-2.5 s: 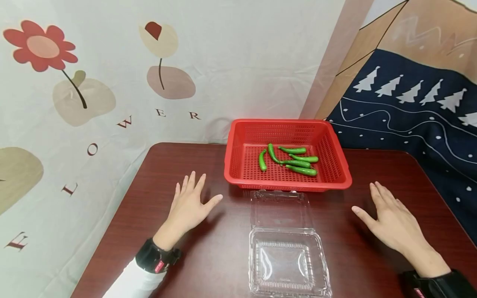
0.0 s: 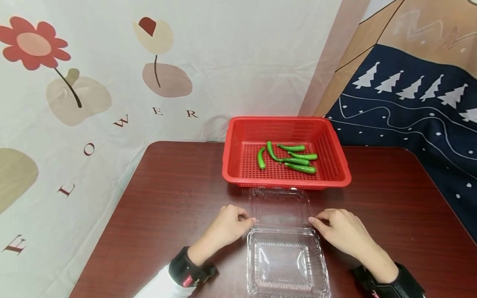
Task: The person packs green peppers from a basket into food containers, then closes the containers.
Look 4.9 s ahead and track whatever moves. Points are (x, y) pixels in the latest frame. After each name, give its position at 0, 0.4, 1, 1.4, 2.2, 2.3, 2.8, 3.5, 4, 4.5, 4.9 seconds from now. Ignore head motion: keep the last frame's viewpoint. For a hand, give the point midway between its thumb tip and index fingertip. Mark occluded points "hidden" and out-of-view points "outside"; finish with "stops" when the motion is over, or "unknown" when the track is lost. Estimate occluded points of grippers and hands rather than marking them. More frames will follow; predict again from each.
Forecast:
clear plastic clamshell container: (283, 240) (283, 242) (282, 244) (281, 247) (279, 248) (280, 246) (278, 238) (261, 229) stops
left hand: (256, 226) (254, 228) (253, 230) (250, 232) (246, 231) (247, 230) (247, 226) (229, 221) (225, 221) stops
right hand: (317, 227) (314, 227) (314, 229) (314, 232) (312, 234) (311, 231) (308, 222) (321, 204) (327, 163) (308, 153) (303, 165)

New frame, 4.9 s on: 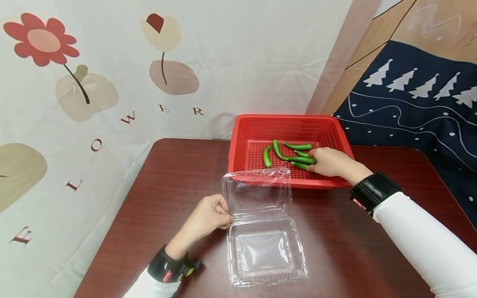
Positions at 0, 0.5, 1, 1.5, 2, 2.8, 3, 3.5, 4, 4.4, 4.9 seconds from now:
pair of green peppers: (303, 164) (302, 164) (301, 163) (298, 168) (296, 168) (301, 171) (302, 172) (300, 173) (300, 171) (301, 167) (303, 155)
right hand: (309, 164) (307, 170) (307, 168) (306, 172) (303, 177) (302, 170) (303, 171) (303, 177) (308, 179) (307, 174) (307, 159)

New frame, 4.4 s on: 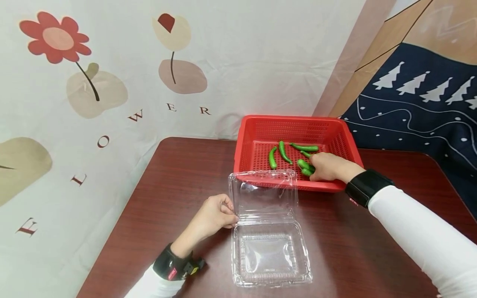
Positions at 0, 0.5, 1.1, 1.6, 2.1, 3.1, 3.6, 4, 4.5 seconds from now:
pair of green peppers: (307, 168) (310, 156) (311, 155) (302, 172) (279, 214) (259, 241) (259, 239) (261, 239) (264, 237)
right hand: (313, 176) (314, 161) (313, 161) (302, 178) (281, 220) (270, 240) (273, 244) (270, 246) (275, 207)

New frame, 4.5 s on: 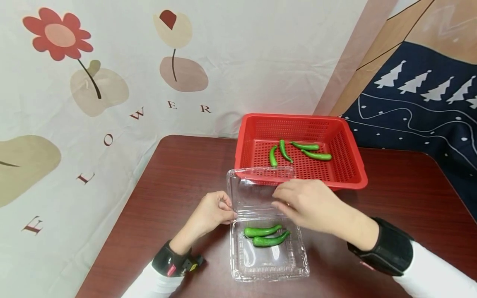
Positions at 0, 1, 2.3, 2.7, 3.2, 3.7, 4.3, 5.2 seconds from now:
green pepper: (284, 151) (284, 151) (281, 145) (284, 143) (287, 135) (289, 131) (293, 135) (277, 184)
right hand: (276, 205) (283, 128) (284, 149) (289, 145) (293, 141) (292, 134) (295, 140) (279, 190)

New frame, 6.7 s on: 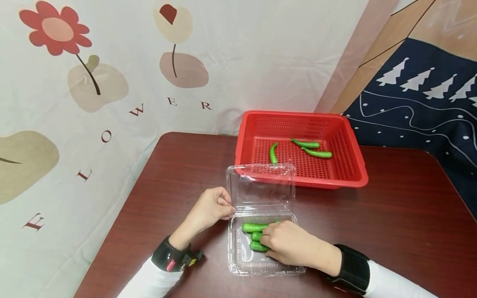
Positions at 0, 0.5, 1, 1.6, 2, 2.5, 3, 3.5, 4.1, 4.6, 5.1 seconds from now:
green pepper: (273, 153) (273, 153) (273, 153) (273, 153) (273, 153) (273, 153) (272, 158) (276, 157) (282, 143) (284, 130) (291, 132)
right hand: (268, 254) (269, 254) (269, 231) (275, 166) (275, 133) (270, 138) (277, 157) (282, 160) (286, 149) (287, 134) (293, 135)

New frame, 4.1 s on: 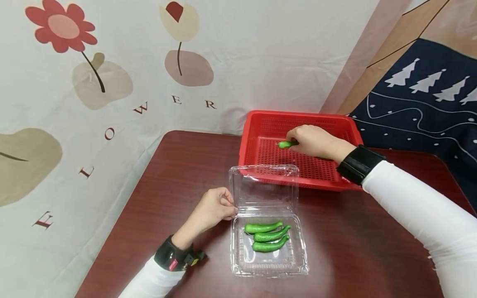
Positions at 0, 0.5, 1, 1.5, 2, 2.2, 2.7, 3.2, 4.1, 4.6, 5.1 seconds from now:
green pepper: (287, 144) (290, 131) (298, 133) (299, 151) (283, 195) (277, 215) (265, 249) (265, 257) (273, 263) stops
right hand: (291, 150) (293, 135) (299, 136) (301, 156) (283, 200) (275, 218) (271, 255) (274, 262) (274, 255) (284, 191) (293, 141)

